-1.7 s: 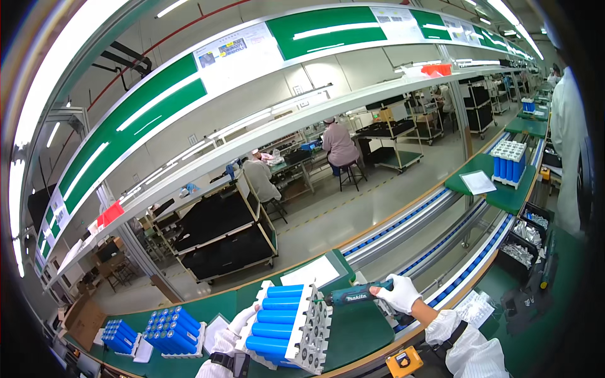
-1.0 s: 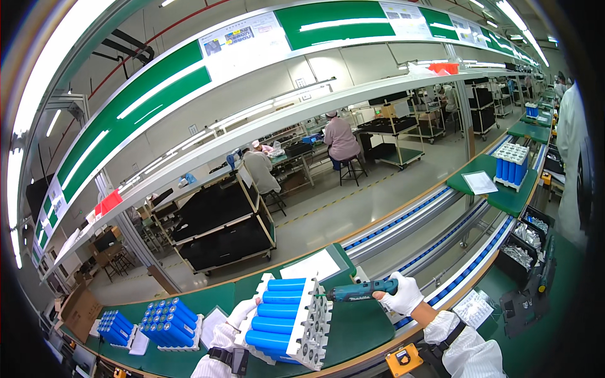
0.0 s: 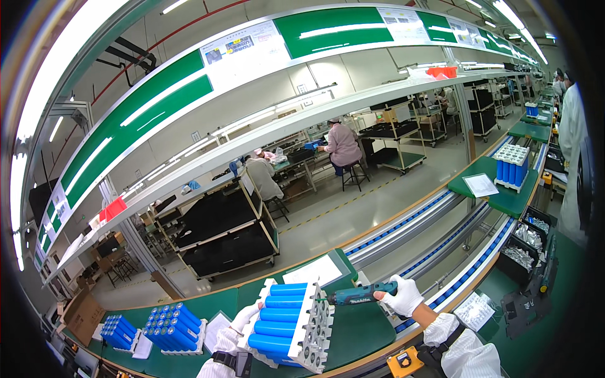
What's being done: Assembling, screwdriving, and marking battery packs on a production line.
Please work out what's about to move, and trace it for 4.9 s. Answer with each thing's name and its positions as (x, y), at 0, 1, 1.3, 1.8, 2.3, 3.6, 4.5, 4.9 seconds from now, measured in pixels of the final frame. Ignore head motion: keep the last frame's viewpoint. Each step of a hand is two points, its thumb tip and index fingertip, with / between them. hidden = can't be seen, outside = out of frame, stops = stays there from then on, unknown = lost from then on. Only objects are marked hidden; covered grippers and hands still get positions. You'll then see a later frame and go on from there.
battery pack of blue cells in white holders: (288, 324) (290, 323) (287, 322) (293, 318) (305, 319) (311, 314) (319, 299) (322, 293)
teal Makita cordless screwdriver: (364, 295) (369, 291) (454, 268) (530, 324) hidden hidden hidden hidden
left hand: (261, 303)/(268, 307) (262, 303)/(269, 308) (259, 303)/(266, 308) (261, 293)/(268, 297) (278, 295)/(285, 300) (279, 308)/(262, 306) (310, 313)/(293, 307) (287, 295)/(301, 255)
right hand: (374, 295)/(390, 289) (377, 302)/(396, 285) (460, 282)/(478, 269) (528, 340)/(532, 337) (442, 323)/(445, 312) (355, 301)/(360, 287) (331, 327)/(346, 278) (344, 319)/(356, 268)

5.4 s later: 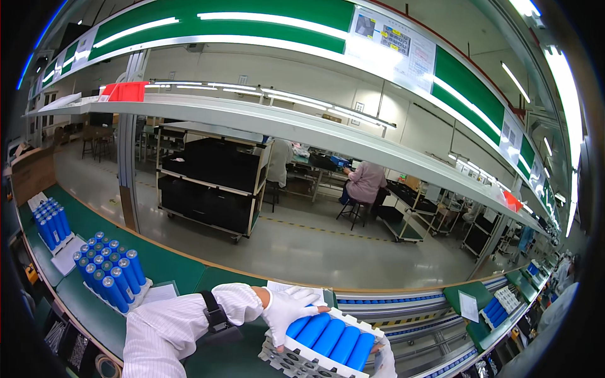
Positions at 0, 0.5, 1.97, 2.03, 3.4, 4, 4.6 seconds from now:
battery pack of blue cells in white holders: (324, 346) (323, 353) (318, 350) (321, 352) (310, 356) (305, 358) (301, 351)
left hand: (274, 348)/(327, 309) (280, 355)/(334, 318) (215, 349)/(208, 328) (216, 349)/(209, 329) (235, 340)/(241, 331) (249, 358)/(230, 328) outside

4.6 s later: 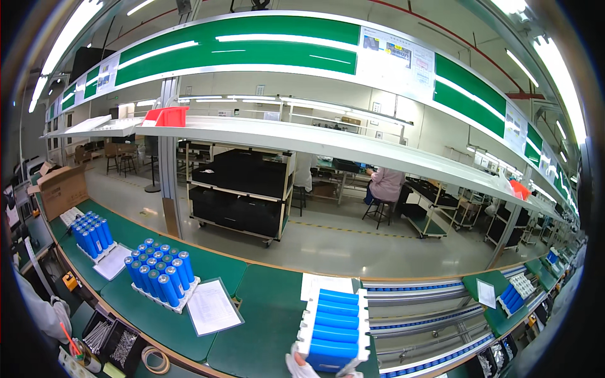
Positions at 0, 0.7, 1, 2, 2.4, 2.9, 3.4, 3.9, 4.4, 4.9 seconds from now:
battery pack of blue cells in white holders: (335, 329) (293, 320) (294, 318) (314, 347) (314, 340) (315, 334) (309, 336) (309, 338) (311, 341) (314, 319)
left hand: (345, 375)/(301, 351) (258, 351)/(240, 293) (253, 353)/(242, 291) outside/(279, 351) outside/(283, 349) outside/(280, 345) outside/(269, 347) outside/(268, 346) outside/(267, 347) (257, 352)/(254, 311)
right hand: (337, 377)/(340, 372) (347, 330)/(340, 282) (335, 339)/(317, 290) (350, 372)/(350, 351) (347, 361)/(347, 345) (348, 360)/(350, 344) (346, 361)/(346, 349) (339, 355)/(338, 347) (336, 356)/(333, 342) (334, 332)/(330, 304)

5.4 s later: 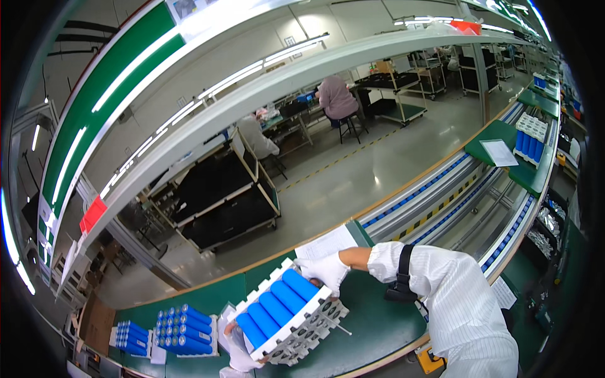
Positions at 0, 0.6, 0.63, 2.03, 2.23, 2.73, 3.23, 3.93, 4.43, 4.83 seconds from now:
battery pack of blue cells in white holders: (288, 314) (282, 325) (283, 326) (277, 332) (277, 332) (273, 330) (292, 326) (323, 319) stops
left hand: (276, 355)/(234, 316) (271, 348)/(237, 315) (272, 347)/(237, 315) outside outside/(191, 373) (288, 355)/(239, 319) (310, 351)/(254, 326) (268, 264)/(260, 264) (312, 259)/(301, 258) (295, 251)/(292, 253)
right hand: (334, 298)/(316, 287) (340, 315)/(352, 311) (338, 320)/(351, 318) outside outside/(341, 377) (357, 338)/(364, 331) (348, 332)/(351, 328) (363, 351)/(347, 360) (338, 350)/(307, 357) (341, 348)/(307, 351)

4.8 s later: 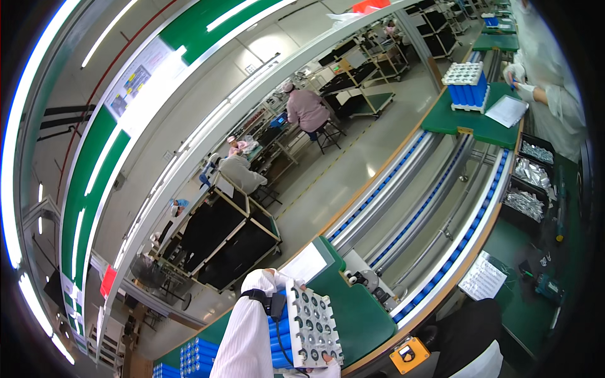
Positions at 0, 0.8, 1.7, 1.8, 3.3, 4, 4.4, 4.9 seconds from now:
battery pack of blue cells in white holders: (301, 329) (274, 338) (288, 340) (289, 336) (287, 341) stops
long steel bolt: hidden hidden hidden hidden hidden outside (266, 373) (260, 346)
left hand: (272, 277)/(270, 279) (244, 319)/(241, 316) (273, 343)/(283, 334) (275, 343)/(285, 333) outside outside outside/(290, 373) (293, 375)/(292, 373)
right hand: (329, 355)/(296, 361) (320, 343)/(305, 348) (326, 296)/(326, 294) (326, 290)/(326, 289) (377, 302)/(375, 301) (308, 370)/(312, 364) (290, 349)/(293, 350) (255, 338)/(254, 337)

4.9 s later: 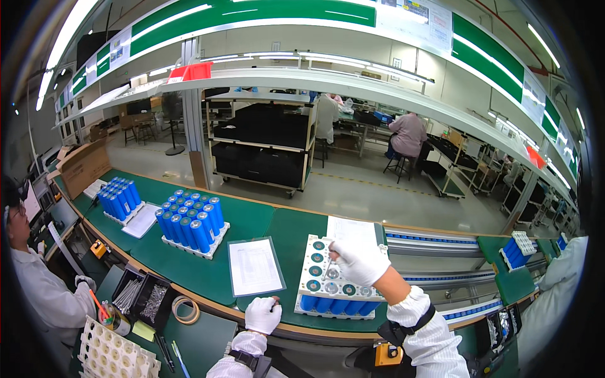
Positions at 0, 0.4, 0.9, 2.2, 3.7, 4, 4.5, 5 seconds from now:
left hand: (276, 304)/(277, 302) (275, 302)/(276, 300) (276, 304)/(277, 301) (276, 304)/(277, 300) (300, 277)/(294, 282) (296, 278)/(298, 281) (298, 278)/(298, 283) (302, 278)/(303, 283)
right hand: (335, 254)/(332, 252) (325, 263)/(322, 261) (322, 278)/(324, 276) (322, 279)/(325, 276) (386, 291)/(373, 292) (380, 294)/(366, 297) (363, 306)/(375, 292) (331, 303)/(335, 290)

